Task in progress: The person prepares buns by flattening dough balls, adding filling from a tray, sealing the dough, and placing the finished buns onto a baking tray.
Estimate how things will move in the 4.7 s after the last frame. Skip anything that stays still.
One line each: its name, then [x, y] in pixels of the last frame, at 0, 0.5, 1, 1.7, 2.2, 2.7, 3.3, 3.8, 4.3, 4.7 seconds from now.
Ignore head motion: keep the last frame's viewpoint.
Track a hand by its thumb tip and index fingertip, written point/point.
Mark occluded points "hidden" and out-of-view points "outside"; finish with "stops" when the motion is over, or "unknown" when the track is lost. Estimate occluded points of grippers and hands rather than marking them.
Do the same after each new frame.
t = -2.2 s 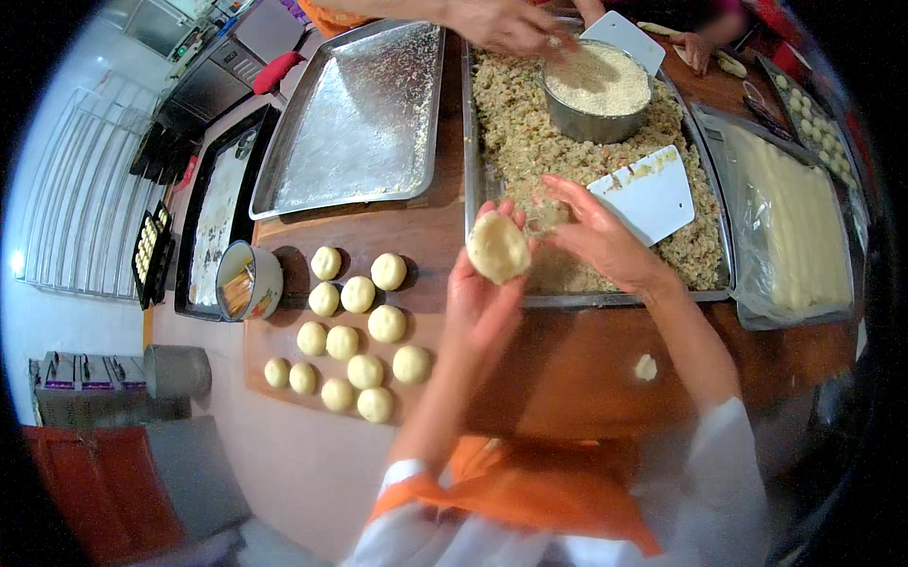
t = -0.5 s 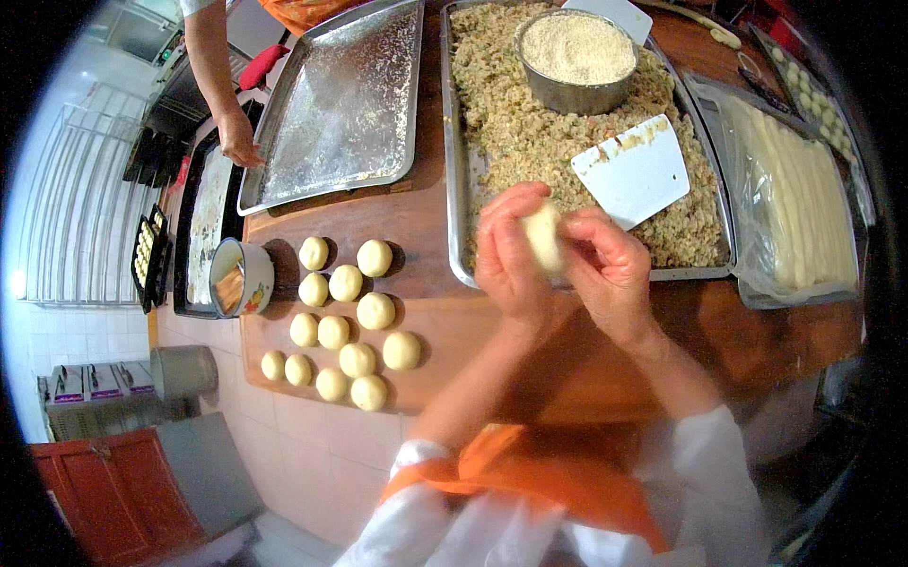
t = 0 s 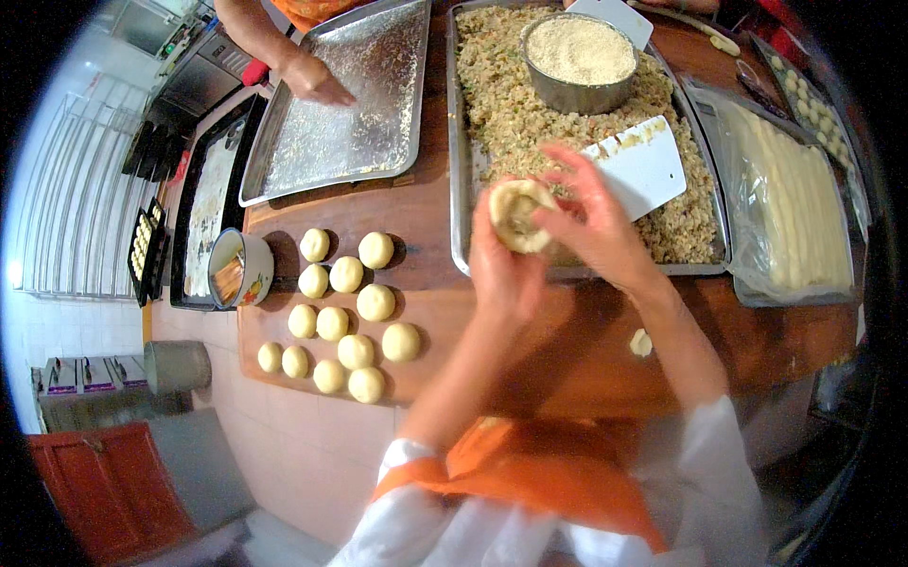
filled dough bun: [522, 215] [541, 218] [549, 216] [548, 299] [543, 365] [540, 373] [543, 382] [550, 383] [544, 389] [551, 384]
left hand: [485, 191]/[512, 176] [502, 191]/[538, 176] [509, 188]/[537, 173] [564, 353]/[582, 320] [543, 356]/[554, 322] [555, 392]/[551, 354] [556, 388]/[551, 354] [567, 400]/[553, 357] [546, 388]/[549, 354] [556, 389]/[540, 346]
right hand: [538, 205]/[545, 157] [593, 143]/[549, 133] [535, 224]/[548, 157] [538, 365]/[518, 324] [528, 381]/[533, 345] [526, 393]/[516, 359] [539, 396]/[550, 323] [541, 379]/[508, 364] [564, 367]/[512, 380] [565, 355]/[521, 368]

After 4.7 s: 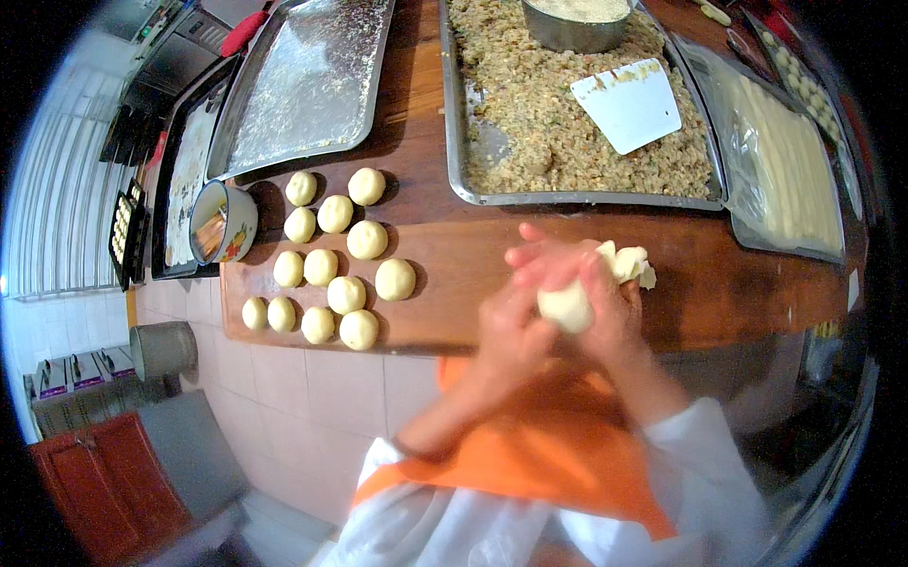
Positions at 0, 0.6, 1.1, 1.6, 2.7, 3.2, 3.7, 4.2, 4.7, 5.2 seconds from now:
filled dough bun: [566, 305] [566, 308] [562, 301] [547, 306] [516, 284] [515, 286] [514, 288] [513, 277] stops
left hand: [569, 315]/[548, 272] [572, 325]/[552, 268] [564, 334]/[548, 281] [543, 319]/[537, 277] [496, 289]/[500, 258] [488, 281]/[501, 257] [484, 275]/[485, 244] [491, 269]/[498, 265] [507, 284]/[498, 253] [528, 296]/[503, 248]
right hand: [586, 261]/[536, 283] [595, 250]/[532, 296] [579, 264]/[516, 279] [563, 256]/[508, 267] [535, 280]/[522, 242] [536, 285]/[531, 274] [536, 287]/[529, 262] [546, 290]/[543, 274] [555, 286]/[550, 276] [544, 297]/[544, 296]

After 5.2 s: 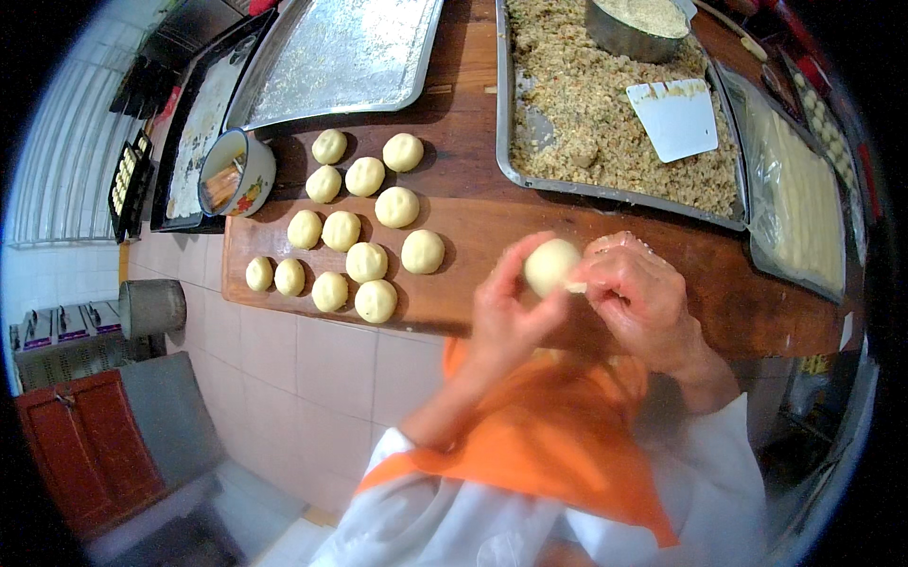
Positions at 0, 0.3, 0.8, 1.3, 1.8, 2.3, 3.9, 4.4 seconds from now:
filled dough bun: [553, 268] [514, 227] [484, 224] [483, 218] [447, 176] [439, 171] stops
left hand: [564, 284]/[543, 233] [519, 246]/[498, 195] [506, 269]/[488, 212] [464, 219]/[442, 193] [449, 179]/[429, 159] [579, 338]/[584, 310] [468, 337]/[442, 300] [621, 315]/[595, 242]
right hand: [586, 286]/[592, 283] [681, 206]/[689, 193] [664, 230]/[667, 218] [673, 247]/[677, 236] [639, 243]/[644, 231] [581, 312]/[563, 280] [509, 221]/[493, 206] [673, 230]/[650, 233]

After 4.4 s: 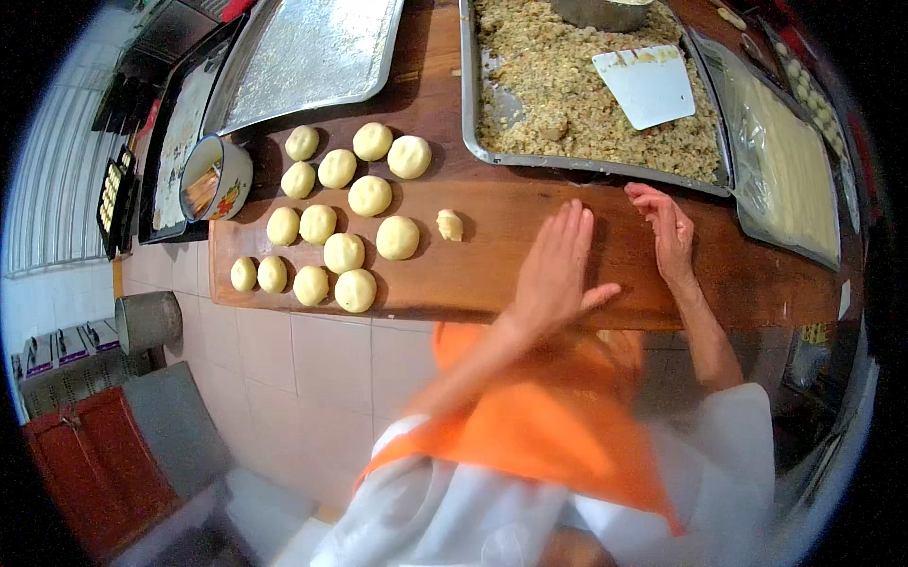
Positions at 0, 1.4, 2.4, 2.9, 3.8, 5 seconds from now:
long dough strip: hidden [770, 142] [770, 142] [767, 134] [770, 135] [780, 204]
clear plastic sheet: [777, 156] [777, 156] [801, 157] [799, 179] stops
left hand: [606, 289]/[574, 216] [558, 241]/[555, 201] [556, 252]/[556, 219] [565, 249]/[566, 219] [559, 258]/[560, 226] [717, 210]/[712, 209]
right hand: [657, 200]/[633, 205] [745, 238]/[759, 226] [756, 126]/[762, 118] [739, 89]/[744, 85] [787, 134]/[793, 123] [794, 227]/[800, 198]

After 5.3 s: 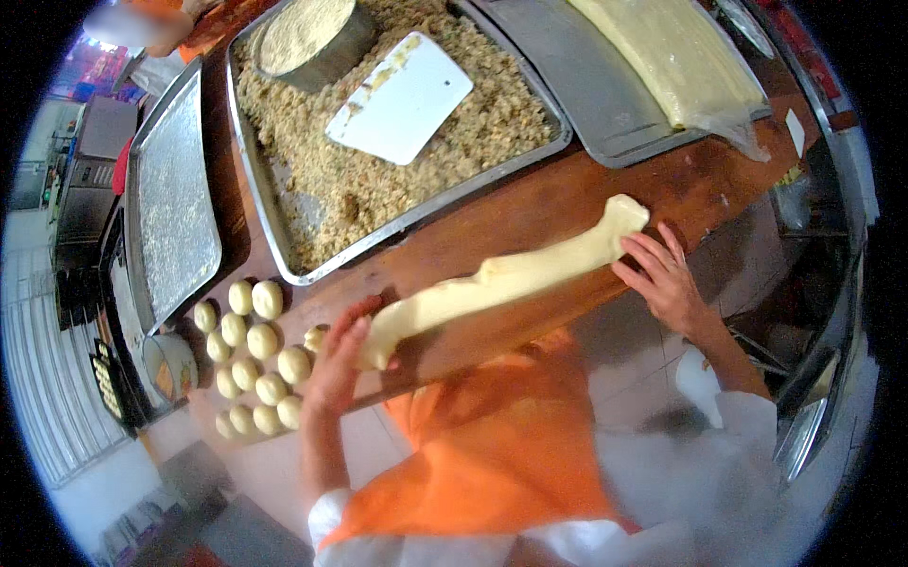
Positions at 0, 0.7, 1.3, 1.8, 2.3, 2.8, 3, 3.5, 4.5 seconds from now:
long dough strip: [499, 279] [526, 274] [526, 271] [531, 281] [518, 282] [500, 286] [503, 283] [488, 273] [483, 278]
clear plastic sheet: [681, 60] [681, 60] [654, 44] [595, 51] [633, 74] stops
left hand: [364, 316]/[373, 294] [358, 381]/[340, 347] [385, 344]/[376, 322] [394, 351]/[382, 326] [384, 329]/[359, 303] [408, 341]/[384, 319] [402, 346]/[380, 317] [419, 317]/[407, 290] [379, 316]/[358, 290]
right hand: [643, 273]/[624, 256] [689, 230]/[676, 202] [659, 108]/[644, 89] [548, 49]/[543, 23] [643, 179]/[635, 169] [622, 274]/[614, 235] [660, 231]/[649, 205] [536, 300]/[520, 252] [441, 322]/[424, 296]

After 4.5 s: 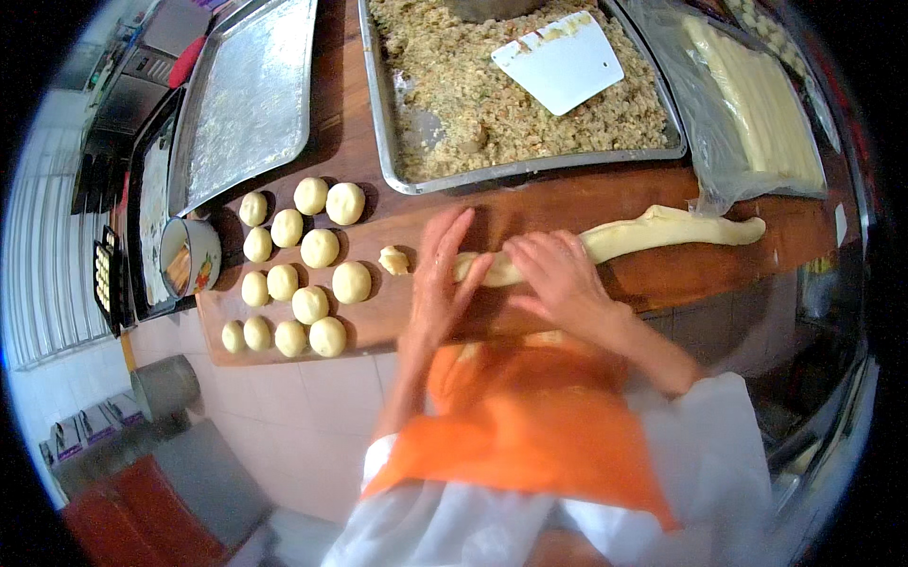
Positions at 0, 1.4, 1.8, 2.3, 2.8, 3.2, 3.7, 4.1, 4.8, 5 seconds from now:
long dough strip: [603, 241] [645, 246] [621, 243] [631, 237] [644, 262] [632, 259] [546, 278] [564, 270] [617, 271] [617, 271]
left hand: [475, 253]/[461, 220] [598, 271]/[596, 225] [676, 299]/[691, 243] [692, 256]/[691, 217] [669, 298]/[678, 240] [505, 303]/[497, 259] [415, 308]/[406, 282] [400, 291]/[394, 264] [458, 307]/[456, 285] [448, 302]/[441, 275]
right hand: [526, 280]/[524, 247] [656, 249]/[668, 226] [705, 249]/[710, 222] [752, 212]/[752, 217] [680, 270]/[685, 232] [591, 293]/[589, 247] [577, 292]/[560, 248] [461, 299]/[439, 264] [472, 314]/[444, 249] [471, 307]/[444, 265]

